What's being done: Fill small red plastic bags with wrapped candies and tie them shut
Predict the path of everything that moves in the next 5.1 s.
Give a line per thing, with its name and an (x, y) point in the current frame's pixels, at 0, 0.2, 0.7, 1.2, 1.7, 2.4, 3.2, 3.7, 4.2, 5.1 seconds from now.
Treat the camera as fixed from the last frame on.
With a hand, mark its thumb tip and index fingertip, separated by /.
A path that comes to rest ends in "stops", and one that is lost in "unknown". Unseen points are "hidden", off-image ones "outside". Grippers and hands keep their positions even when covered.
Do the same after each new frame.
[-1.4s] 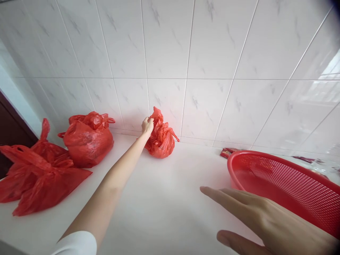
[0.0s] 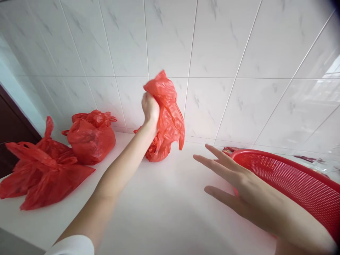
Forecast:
small red plastic bag: (167, 110) (184, 132) (191, 152) (198, 147) (196, 151) (191, 152) (180, 160) (170, 155) (173, 161) (185, 178)
left hand: (149, 90)/(154, 94) (177, 110)/(178, 116) (182, 131)/(180, 134) (171, 146)/(171, 145) (203, 192)/(201, 159) (179, 141)/(181, 141) (171, 144)/(170, 142) (167, 135)/(166, 133) (173, 139)/(174, 139) (176, 172)/(176, 164)
right hand: (210, 187)/(199, 158) (203, 180)/(192, 153) (208, 162)/(203, 152) (210, 153)/(214, 155) (206, 156)/(208, 155) (213, 161)/(205, 156) (219, 167)/(214, 152) (187, 173)/(186, 178) (188, 174)/(181, 178) (196, 193)/(201, 193)

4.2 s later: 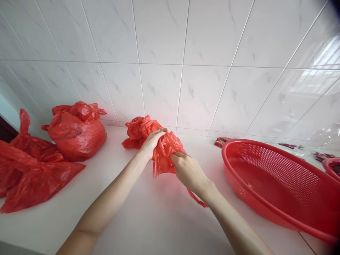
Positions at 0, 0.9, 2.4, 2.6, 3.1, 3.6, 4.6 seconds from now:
small red plastic bag: (167, 154) (180, 169) (183, 163) (184, 162) (183, 162) (186, 160) (182, 164)
left hand: (167, 131)/(168, 132) (171, 164)/(171, 156) (170, 158)/(168, 154) (168, 156)/(168, 153) (168, 157)/(166, 149) (172, 153)/(178, 149) (171, 157)/(168, 157)
right hand: (183, 165)/(176, 169) (191, 183)/(195, 182) (197, 176)/(199, 175) (198, 174)/(198, 173) (197, 174)/(198, 171) (198, 160)/(196, 165) (195, 175)/(197, 172)

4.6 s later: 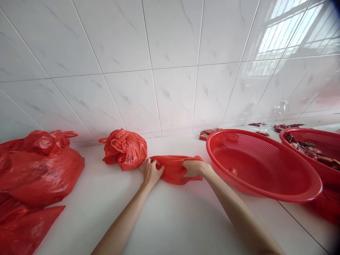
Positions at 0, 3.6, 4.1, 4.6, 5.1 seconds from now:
handful of wrapped candies: hidden (235, 171) (207, 157) (178, 177) (175, 183)
left hand: (162, 165)/(159, 167) (165, 166)/(166, 166) (167, 167)/(166, 162) (163, 170)/(165, 165) (167, 172)/(170, 165)
right hand: (188, 178)/(189, 175) (221, 166)/(221, 164) (206, 155)/(207, 147) (172, 174)/(173, 170) unknown

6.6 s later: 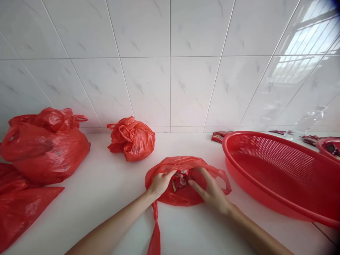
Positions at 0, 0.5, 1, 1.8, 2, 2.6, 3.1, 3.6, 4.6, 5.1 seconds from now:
small red plastic bag: (182, 182) (189, 182) (186, 182) (194, 203) stops
handful of wrapped candies: (180, 181) (191, 178) (188, 185) (189, 197) stops
left hand: (176, 169)/(181, 176) (188, 184)/(189, 175) (189, 195)/(192, 184) (195, 181)/(198, 176) (197, 182)/(199, 177) (199, 186)/(200, 177) (199, 184)/(196, 175) (198, 185)/(198, 174) (197, 184)/(199, 172) (196, 184)/(197, 167)
right hand: (192, 180)/(189, 171) (202, 171)/(199, 169) (194, 180)/(194, 174) (205, 189)/(204, 180) (207, 188)/(206, 182) (206, 190)/(206, 181) (207, 181)/(212, 188) (210, 175)/(210, 186) (207, 178)/(208, 190) (206, 178)/(207, 189)

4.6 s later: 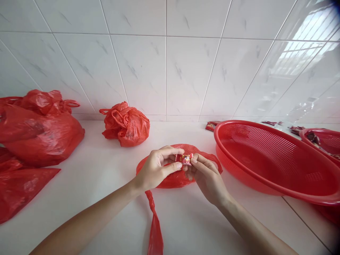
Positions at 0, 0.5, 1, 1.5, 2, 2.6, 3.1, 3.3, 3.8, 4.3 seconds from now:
small red plastic bag: (175, 174) (175, 174) (175, 174) (175, 174) (175, 174) (175, 174) (175, 174) (175, 174) (175, 174) (175, 164)
red wrapped candy: (185, 159) (185, 158) (185, 161) (186, 160) (186, 160) (185, 162) (183, 162) (183, 163) (180, 166) (182, 160)
left hand: (183, 164)/(187, 153) (183, 163)/(185, 149) (183, 165)/(188, 152) (184, 166)/(189, 153) (183, 164)/(187, 152) (181, 161)/(185, 156) (179, 161)/(184, 161) (180, 160)/(183, 163) (179, 163)/(182, 167) (169, 161)/(177, 154)
right hand: (193, 159)/(194, 169) (193, 158)/(192, 168) (193, 159)/(192, 168) (194, 159)/(192, 168) (194, 159)/(195, 170) (192, 162)/(194, 171) (190, 162)/(195, 173) (189, 162)/(194, 173) (184, 165)/(186, 166) (185, 163)/(186, 160)

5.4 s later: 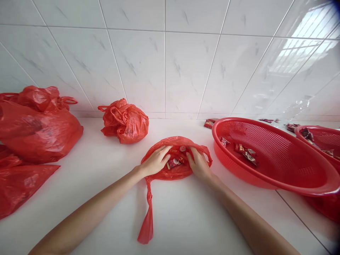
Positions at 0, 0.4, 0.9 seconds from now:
left hand: (171, 155)/(176, 147) (173, 157)/(176, 148) (177, 158)/(182, 149)
right hand: (189, 153)/(184, 149) (185, 156)/(183, 151) (183, 162)/(183, 145)

